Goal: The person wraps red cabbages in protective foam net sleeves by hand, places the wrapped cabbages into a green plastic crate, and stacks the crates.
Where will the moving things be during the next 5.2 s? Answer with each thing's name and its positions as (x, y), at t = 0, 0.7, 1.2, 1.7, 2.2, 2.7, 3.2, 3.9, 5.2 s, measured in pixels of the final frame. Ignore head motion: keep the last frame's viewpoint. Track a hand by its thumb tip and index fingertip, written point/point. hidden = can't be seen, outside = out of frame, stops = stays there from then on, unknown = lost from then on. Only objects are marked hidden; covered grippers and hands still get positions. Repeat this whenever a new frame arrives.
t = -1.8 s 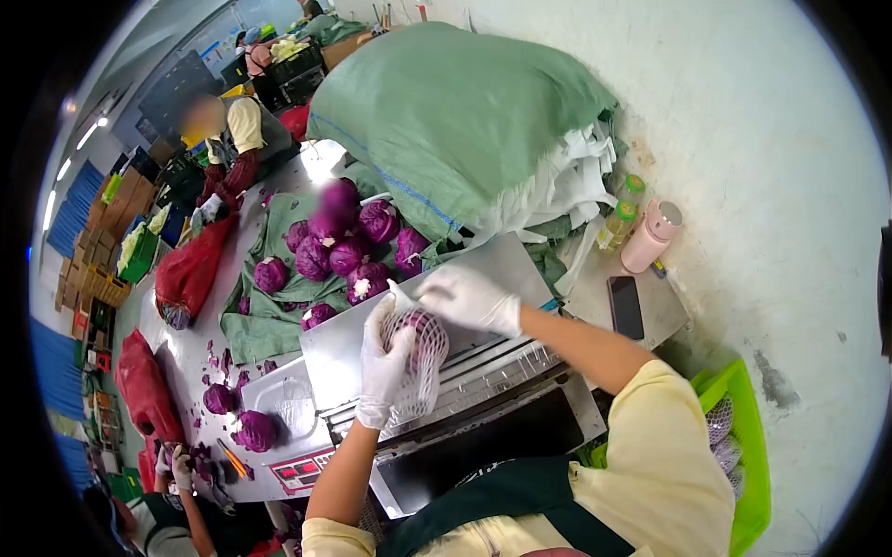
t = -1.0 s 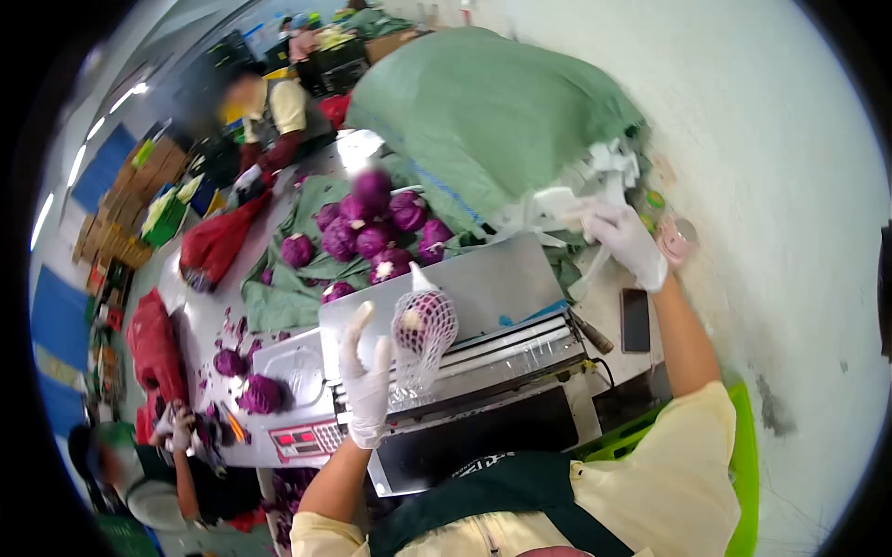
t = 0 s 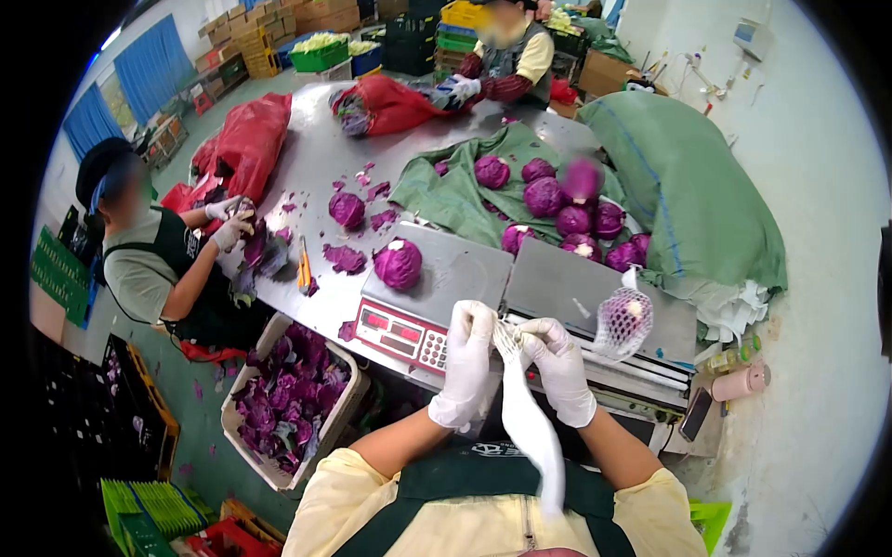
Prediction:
red cabbage: (399, 263) (399, 263) (401, 281) (405, 354) (452, 387) (608, 371) (687, 336) (642, 332) hidden
white foam net sleeve: (530, 418) (400, 283) (390, 266) (396, 356) (445, 383) (613, 368) (690, 336) (640, 337) hidden
clear plastic wrap film: (577, 376) (577, 376) (577, 376) (577, 376) (577, 376) (577, 376) (577, 376) (577, 376) (586, 347)
left hand: (491, 315)/(490, 320) (359, 264)/(366, 273) (369, 272)/(371, 263) (357, 303)/(386, 303) (407, 323)/(421, 311) (600, 340)/(626, 343) (649, 331)/(660, 300) (602, 283)/(606, 285) (576, 295)/(610, 291)
right hand: (525, 337)/(519, 327) (435, 279)/(443, 288) (411, 240)/(404, 243) (412, 302)/(406, 316) (479, 354)/(450, 349) (649, 389)/(653, 349) (710, 326)/(695, 318) (664, 305)/(654, 302) (666, 333)/(661, 308)

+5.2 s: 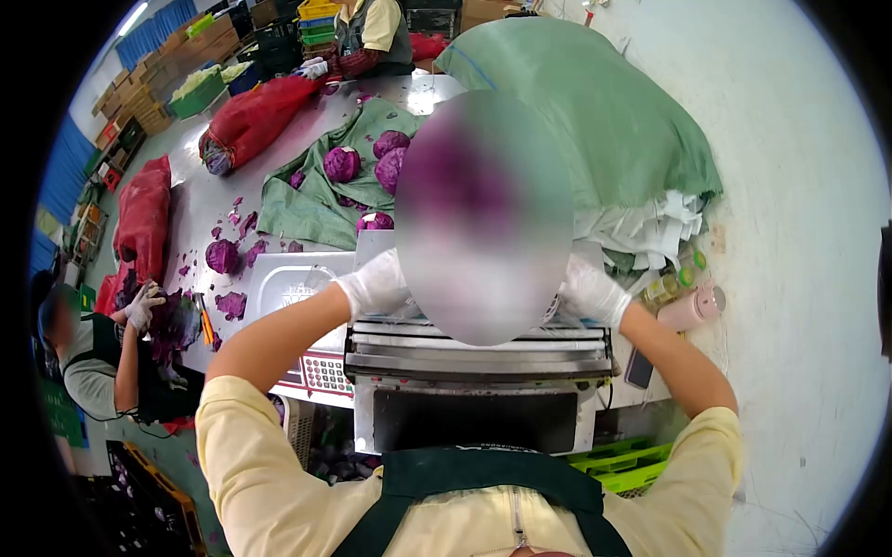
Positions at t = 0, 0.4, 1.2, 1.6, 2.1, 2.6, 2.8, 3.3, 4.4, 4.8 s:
red cabbage in foam net: hidden (474, 268) (470, 278) (472, 246) (457, 289) (462, 285) (459, 373) (455, 435) (439, 473) (371, 508)
red cabbage: hidden (534, 280) (533, 287) (529, 247) (524, 287) (525, 286) (533, 380) (512, 444) (494, 477) (445, 516)
white foam net sleeve: hidden (534, 280) (533, 287) (529, 247) (521, 288) (525, 286) (533, 380) (512, 444) (494, 477) (445, 516)
clear plastic wrap film: (481, 320) (489, 322) (482, 325) (489, 295) (480, 311) (482, 302) (477, 351) (472, 381) (477, 363) (477, 363)
left hand: (419, 282)/(455, 266) (458, 254)/(472, 272) (420, 298)/(439, 265) (468, 282)/(457, 211) (416, 271)/(409, 218) (449, 318)/(456, 243) (443, 369)/(462, 345) (419, 424)/(436, 430) (452, 477)/(461, 466) (408, 456)/(431, 456)
right hand: (552, 292)/(534, 265) (554, 271)/(535, 272) (589, 286)/(569, 270) (533, 286)/(546, 222) (564, 301)/(559, 241) (531, 321)/(530, 251) (547, 388)/(528, 345) (544, 442)/(522, 431) (484, 480)/(474, 462) (468, 492)/(431, 502)

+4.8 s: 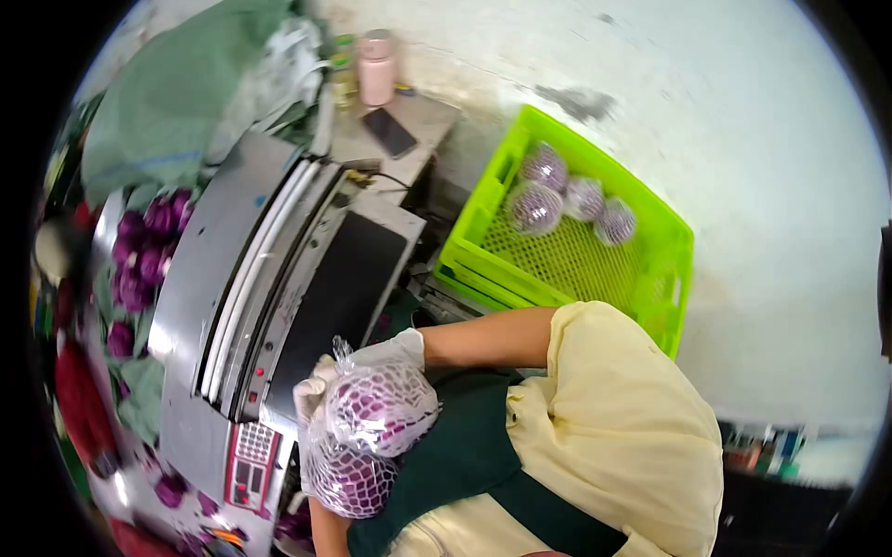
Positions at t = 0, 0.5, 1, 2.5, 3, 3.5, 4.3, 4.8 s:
red cabbage in foam net: (348, 473) (447, 333) (527, 244) hidden hidden hidden hidden hidden
red cabbage: (379, 408) (516, 355) (561, 265) hidden hidden hidden hidden hidden
white foam net sleeve: (379, 408) (516, 355) (561, 265) hidden hidden hidden hidden hidden
red cabbage: (121, 338) (121, 338) (121, 338) (121, 338) (117, 362) (165, 420) (171, 424) (174, 429)
white foam net sleeve: hidden hidden hidden hidden hidden hidden (316, 137) (219, 150)
left hand: (324, 408)/(337, 386) (387, 294)/(426, 276) (471, 220)/(469, 217) (132, 320)/(118, 315) (107, 360)/(112, 374) (168, 420)/(139, 429) (177, 437)/(150, 449) (173, 358)/(152, 362)
right hand: (317, 373)/(324, 415) (522, 341)/(477, 312) (561, 246)/(541, 234) (398, 213)/(406, 203) (399, 213)/(404, 204) (398, 208)/(406, 199) (311, 123)/(309, 126) (224, 149)/(220, 142)

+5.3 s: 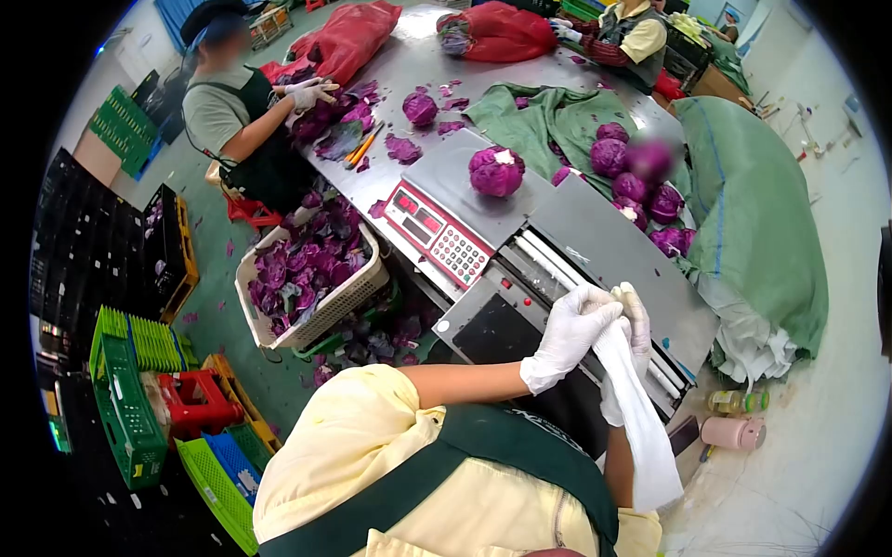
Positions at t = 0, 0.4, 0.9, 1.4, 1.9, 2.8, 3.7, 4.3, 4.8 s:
red cabbage: (496, 171) (496, 171) (496, 171) (456, 206) (499, 353) (548, 386) (654, 288) stops
white foam net sleeve: (637, 411) (612, 301) (502, 160) (457, 213) (501, 361) (549, 394) (651, 293) stops
clear plastic wrap film: (585, 331) (585, 331) (585, 331) (585, 331) (585, 331) (585, 331) (585, 331) (593, 336) (615, 325)
left hand: (617, 309)/(614, 306) (542, 244)/(547, 243) (454, 147)/(454, 152) (427, 169)/(457, 179) (495, 264)/(521, 296) (569, 319)/(590, 353) (669, 250)/(672, 261) (553, 258)/(588, 269) (592, 226)/(594, 227)
right hand: (626, 316)/(628, 292) (573, 251)/(576, 241) (527, 152)/(535, 162) (492, 176)/(482, 180) (565, 311)/(545, 316) (622, 371)/(603, 369) (690, 271)/(681, 269) (682, 387)/(687, 359) (722, 361)/(718, 359)

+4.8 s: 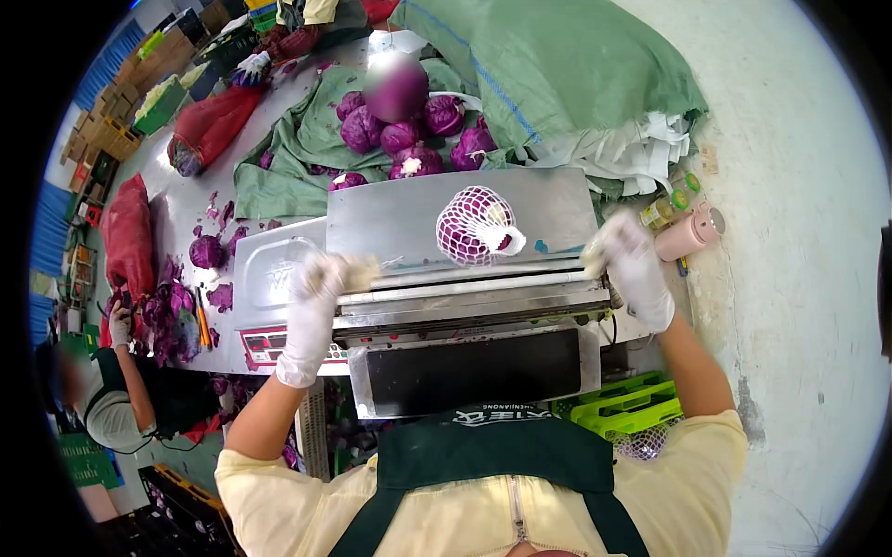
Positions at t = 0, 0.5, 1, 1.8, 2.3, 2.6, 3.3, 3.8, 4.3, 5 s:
red cabbage: (475, 227) (483, 249) (486, 374) (465, 421) (401, 486) (388, 505) (646, 483) hidden hidden hidden
white foam net sleeve: (478, 228) (483, 250) (486, 375) (465, 420) (403, 484) (386, 502) (645, 482) hidden hidden hidden
red cabbage: (206, 252) (206, 252) (206, 252) (206, 252) (206, 252) (206, 252) (206, 252) (206, 252) (295, 202) (271, 215)
clear plastic wrap film: (471, 290) (479, 280) (471, 331) (466, 301) stops
left hand: (345, 265)/(348, 262) (472, 235)/(467, 218) (447, 395)/(450, 375) (468, 440)/(474, 432) (389, 445)/(394, 447) (428, 474)/(435, 457) (579, 473)/(580, 474) (404, 417)/(409, 407) (285, 204)/(261, 191) (252, 206)/(243, 200)
right hand: (600, 235)/(595, 236) (521, 268)/(498, 217) (539, 368)/(517, 377) (482, 429)/(479, 424) (382, 449)/(373, 447) (451, 493)/(421, 471) (670, 484)/(659, 474) (603, 409)/(626, 391) (585, 369)/(598, 361) (590, 366)/(605, 355)

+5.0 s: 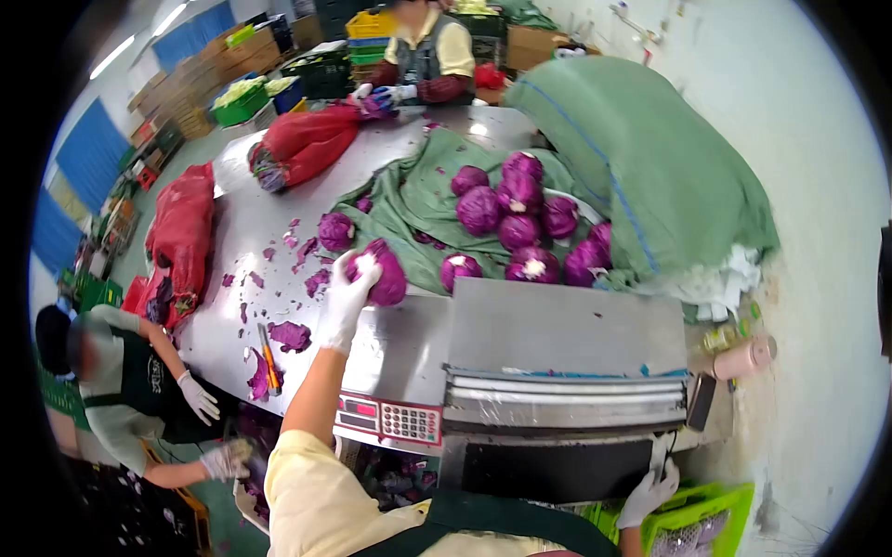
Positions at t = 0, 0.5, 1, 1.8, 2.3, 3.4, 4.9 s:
red cabbage: (378, 276) (362, 330) (374, 342) (374, 342) (374, 342) (380, 415) (602, 345)
white foam net sleeve: hidden hidden (713, 327) (577, 435) (516, 475) (382, 408) (601, 343)
left hand: (374, 267)/(357, 253) (360, 323)/(335, 313) (383, 343)/(343, 329) (546, 440)/(515, 413) (442, 415)/(439, 413) (331, 379)/(369, 374) (517, 382)/(537, 355)
right hand: (658, 471)/(672, 462) (702, 333)/(701, 330) (729, 340)/(729, 336) (602, 411)/(602, 421) (456, 421)/(447, 400) (392, 364)/(383, 371) (666, 372)/(662, 345)

